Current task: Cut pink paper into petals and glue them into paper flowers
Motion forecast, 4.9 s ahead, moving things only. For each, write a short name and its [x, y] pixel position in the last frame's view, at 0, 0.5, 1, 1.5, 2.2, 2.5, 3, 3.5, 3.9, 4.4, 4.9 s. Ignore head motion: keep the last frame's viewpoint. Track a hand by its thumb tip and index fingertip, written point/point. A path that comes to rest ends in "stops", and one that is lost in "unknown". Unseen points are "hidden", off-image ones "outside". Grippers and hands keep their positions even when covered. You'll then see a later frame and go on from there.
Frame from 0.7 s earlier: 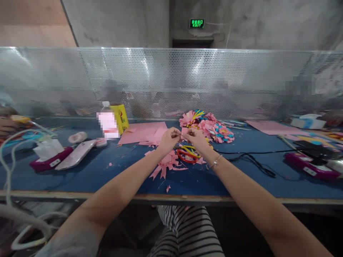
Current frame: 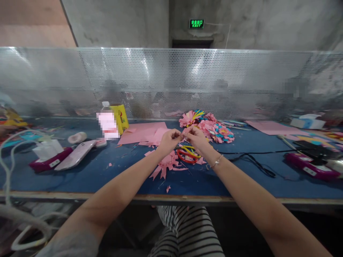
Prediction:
yellow hot glue gun: [209, 145] [209, 145] [209, 145] [209, 145] [209, 145] [201, 141] [198, 130] [197, 123] [197, 122] [198, 123] [197, 141]
pink paper petal strip: [184, 133] [185, 134] [185, 133] [185, 133] [183, 131] [179, 130] [178, 131] [178, 132] [178, 132] [177, 130] [178, 127]
left hand: [184, 136]/[182, 137] [185, 137]/[182, 138] [185, 137]/[182, 139] [185, 137]/[182, 138] [182, 135]/[179, 136] [178, 134]/[176, 136] [177, 134]/[175, 137] [177, 135]/[175, 138] [177, 135]/[175, 138] [176, 133]/[174, 137] [178, 133]/[178, 133]
right hand: [184, 133]/[188, 133] [185, 132]/[190, 132] [186, 131]/[191, 131] [187, 130]/[191, 131] [194, 132]/[194, 128] [202, 146]/[204, 146] [201, 135]/[199, 133] [198, 132]/[202, 127] [199, 133]/[202, 127] [199, 133]/[202, 128] [196, 142]/[196, 139]

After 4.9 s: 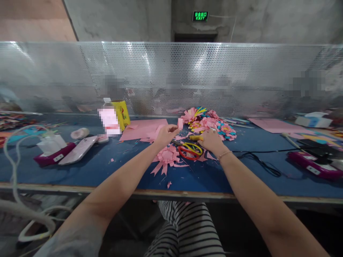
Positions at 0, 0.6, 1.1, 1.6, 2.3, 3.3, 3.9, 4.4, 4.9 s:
pink paper flower: [168, 156] [168, 156] [168, 156] [167, 157] [172, 144] [172, 141] [175, 137] [181, 137] [181, 137]
pink paper petal strip: [180, 124] [185, 127] [190, 124] [199, 121] [195, 122] [195, 123] [191, 128] [189, 130] hidden
left hand: [180, 130]/[180, 130] [187, 138]/[191, 133] [185, 133]/[187, 132] [167, 154]/[170, 151] [172, 140]/[174, 136] [173, 138]/[175, 130] [174, 135]/[176, 125] [179, 135]/[181, 125] [179, 135]/[181, 125]
right hand: [197, 139]/[197, 136] [187, 130]/[189, 129] [190, 127]/[194, 129] [197, 123]/[202, 125] [195, 125]/[200, 126] [194, 126]/[199, 126] [193, 130]/[195, 129] [189, 132]/[190, 130] [190, 132]/[189, 129]

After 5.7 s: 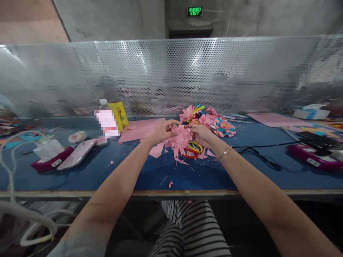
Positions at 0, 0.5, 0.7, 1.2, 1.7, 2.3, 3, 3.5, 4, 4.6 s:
pink paper flower: [181, 136] [181, 136] [180, 136] [177, 128] [178, 122] [176, 122] [174, 119] [170, 129] [167, 130] [163, 123]
left hand: [178, 135]/[181, 125] [177, 134]/[180, 124] [177, 134]/[179, 124] [169, 130]/[174, 131] [171, 127]/[175, 130] [170, 126]/[175, 129] [169, 123]/[169, 122] [170, 123]/[168, 123] [167, 123]/[168, 123] [160, 115]/[161, 117]
right hand: [189, 131]/[185, 126] [193, 124]/[189, 124] [198, 118]/[193, 120] [199, 117]/[197, 116] [190, 131]/[182, 126] [188, 135]/[179, 130] [197, 122]/[200, 115] [197, 121]/[201, 116] [198, 121]/[201, 117] [196, 123]/[200, 119]

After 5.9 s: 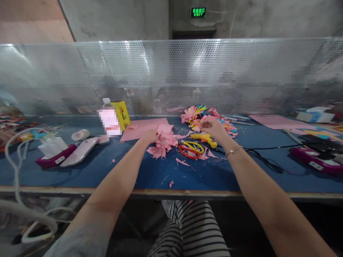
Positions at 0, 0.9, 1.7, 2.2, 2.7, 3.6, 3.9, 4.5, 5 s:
yellow hot glue gun: [203, 137] [203, 137] [203, 137] [202, 137] [201, 131] [199, 118] stops
pink paper petal strip: hidden hidden hidden hidden [162, 122] [177, 127] stops
left hand: [158, 138]/[158, 138] [158, 137]/[159, 137] [159, 139]/[159, 137] [155, 132]/[157, 135] [160, 128]/[160, 128] [171, 132]/[172, 135] stops
right hand: [199, 130]/[201, 125] [198, 130]/[200, 126] [205, 130]/[202, 132] [205, 143]/[206, 141] unknown

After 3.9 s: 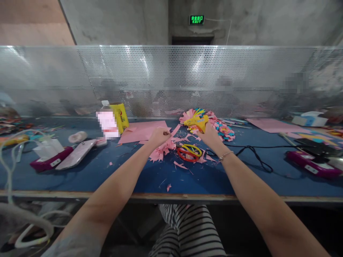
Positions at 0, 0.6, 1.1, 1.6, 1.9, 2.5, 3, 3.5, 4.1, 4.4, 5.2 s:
yellow hot glue gun: [197, 121] [197, 121] [197, 122] [197, 123] [198, 123] [197, 138] hidden hidden hidden hidden hidden
pink paper petal strip: [175, 130] [176, 130] [175, 130] [175, 129] [176, 128] [177, 126] [181, 127] [178, 128] [180, 131] [182, 132] [184, 132]
left hand: [170, 136]/[170, 138] [170, 135]/[170, 138] [171, 135]/[170, 137] [170, 134]/[170, 137] [173, 134]/[171, 137] [176, 134]/[175, 134] [182, 136]/[178, 136] [182, 133]/[177, 135] [182, 135]/[180, 134] [181, 137]/[181, 136] [178, 138]/[180, 139]
right hand: [199, 131]/[201, 126] [199, 131]/[201, 124] [198, 131]/[201, 125] [198, 131]/[200, 125] [195, 131]/[200, 124] [200, 139]/[197, 138] [183, 141]/[179, 141] [182, 141]/[178, 143] [180, 136]/[180, 137] [182, 134]/[185, 133] [183, 134]/[186, 134]

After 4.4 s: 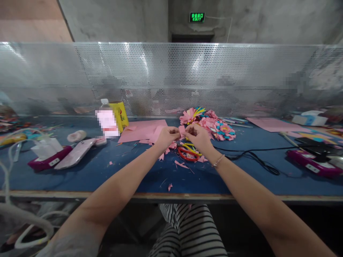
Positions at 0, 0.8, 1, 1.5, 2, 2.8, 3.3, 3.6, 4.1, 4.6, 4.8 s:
right hand: [183, 133]/[186, 132] [183, 133]/[187, 133] [184, 131]/[189, 133] [186, 130]/[190, 131] [187, 128]/[190, 130] [188, 128]/[191, 131] [188, 128]/[192, 130] [188, 130]/[190, 128] [196, 137]/[200, 138] unknown

